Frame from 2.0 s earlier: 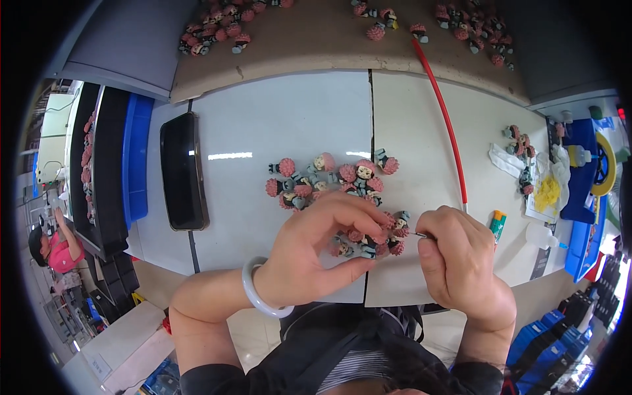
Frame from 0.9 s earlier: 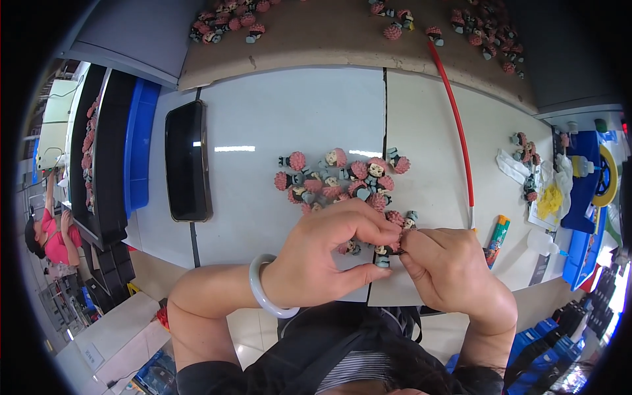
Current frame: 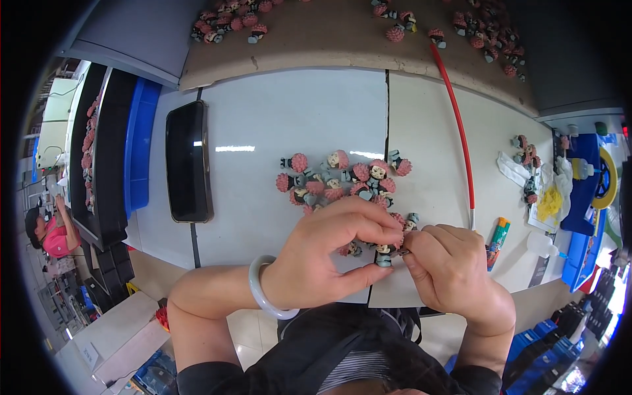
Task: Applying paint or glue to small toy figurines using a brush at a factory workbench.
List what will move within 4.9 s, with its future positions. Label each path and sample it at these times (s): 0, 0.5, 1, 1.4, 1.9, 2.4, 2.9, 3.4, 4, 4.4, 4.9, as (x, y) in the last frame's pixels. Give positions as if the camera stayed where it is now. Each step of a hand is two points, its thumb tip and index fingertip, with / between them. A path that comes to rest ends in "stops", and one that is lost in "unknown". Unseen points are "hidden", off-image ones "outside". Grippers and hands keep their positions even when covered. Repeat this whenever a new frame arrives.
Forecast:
pink-haired toy figurine: (384, 253) (387, 255) (386, 254) (386, 253) (386, 238) (387, 242) (383, 242) (382, 242) (64, 153) hidden hidden
red paintbrush: (461, 129) (461, 129) (461, 129) (461, 129) (461, 129) (538, 257) (535, 229) (459, 137) stops
small dark metal trimming tool: (404, 251) (404, 252) (404, 253) (403, 252) (479, 213) (483, 235) (524, 235) (479, 184) (466, 183) (451, 185) (471, 172)
left hand: (380, 270)/(392, 240) (385, 276)/(394, 241) (381, 278)/(388, 242) (385, 278)/(390, 241) (386, 263)/(390, 225) (386, 261)/(391, 230) (384, 259)/(376, 233) (382, 260)/(377, 232) (72, 151)/(54, 131) (224, 50)/(222, 27) (409, 28)/(416, 18)
right hand: (410, 256)/(412, 248) (401, 263)/(410, 256) (411, 256)/(414, 248) (400, 259)/(411, 252) (457, 209)/(466, 198) (531, 248)/(533, 241) (500, 204)/(504, 208) (468, 185)/(480, 179) (455, 188)/(468, 176) (441, 194)/(456, 181) (460, 174)/(469, 160)

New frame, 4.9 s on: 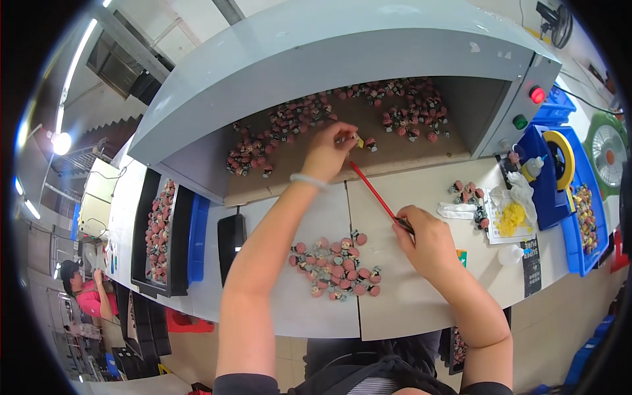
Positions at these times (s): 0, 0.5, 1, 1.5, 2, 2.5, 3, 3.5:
small dark metal trimming tool: (405, 225) (392, 260) (395, 283) (396, 272) (386, 271) (373, 286) hidden hidden
pink-haired toy figurine: (354, 139) (353, 269) (349, 272) (346, 275) (345, 272) (351, 279) stops
small yellow masking piece: (359, 143) (358, 273) (363, 291) (366, 282) (355, 273) hidden hidden hidden
left hand: (351, 143)/(354, 132) (348, 275)/(351, 260) (345, 280)/(342, 261) (344, 283)/(341, 266) (342, 279)/(343, 263) (347, 284)/(351, 268) stops
right hand: (396, 229)/(401, 218) (367, 275)/(367, 269) (368, 293)/(367, 288) (372, 283)/(375, 275) (379, 278)/(374, 264) (363, 296)/(376, 277) stops

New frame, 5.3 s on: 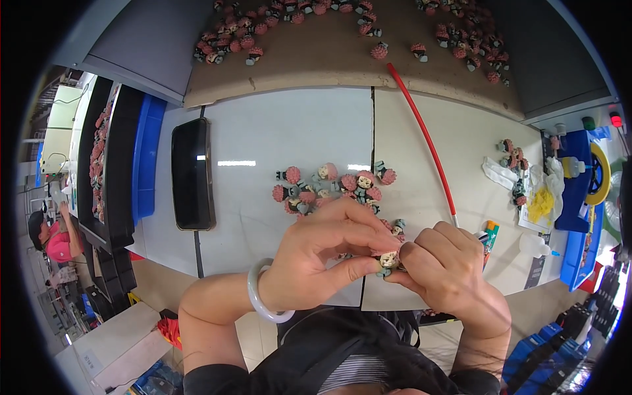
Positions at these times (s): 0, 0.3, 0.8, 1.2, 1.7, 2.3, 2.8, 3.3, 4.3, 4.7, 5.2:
small dark metal trimming tool: hidden hidden (404, 263) (403, 264) (404, 262) (441, 250) (406, 232) (432, 237) (427, 231) (384, 278) (595, 283)
pink-haired toy figurine: hidden (387, 260) (387, 255) (387, 258) (386, 258) (387, 253) (358, 199) (364, 211) (387, 254) (374, 296) (594, 263)
small yellow masking piece: hidden hidden (397, 260) hidden hidden hidden (389, 238) (392, 241) (389, 269) (370, 308) (593, 258)
right hand: (388, 276)/(411, 257) (389, 276)/(411, 259) (392, 269)/(418, 256) (391, 268)/(415, 257) (390, 271)/(411, 256) (400, 260)/(412, 246) (399, 244)/(401, 229) (404, 249)/(408, 236) (390, 275)/(404, 234) (379, 307)/(371, 274) (586, 264)/(596, 263)

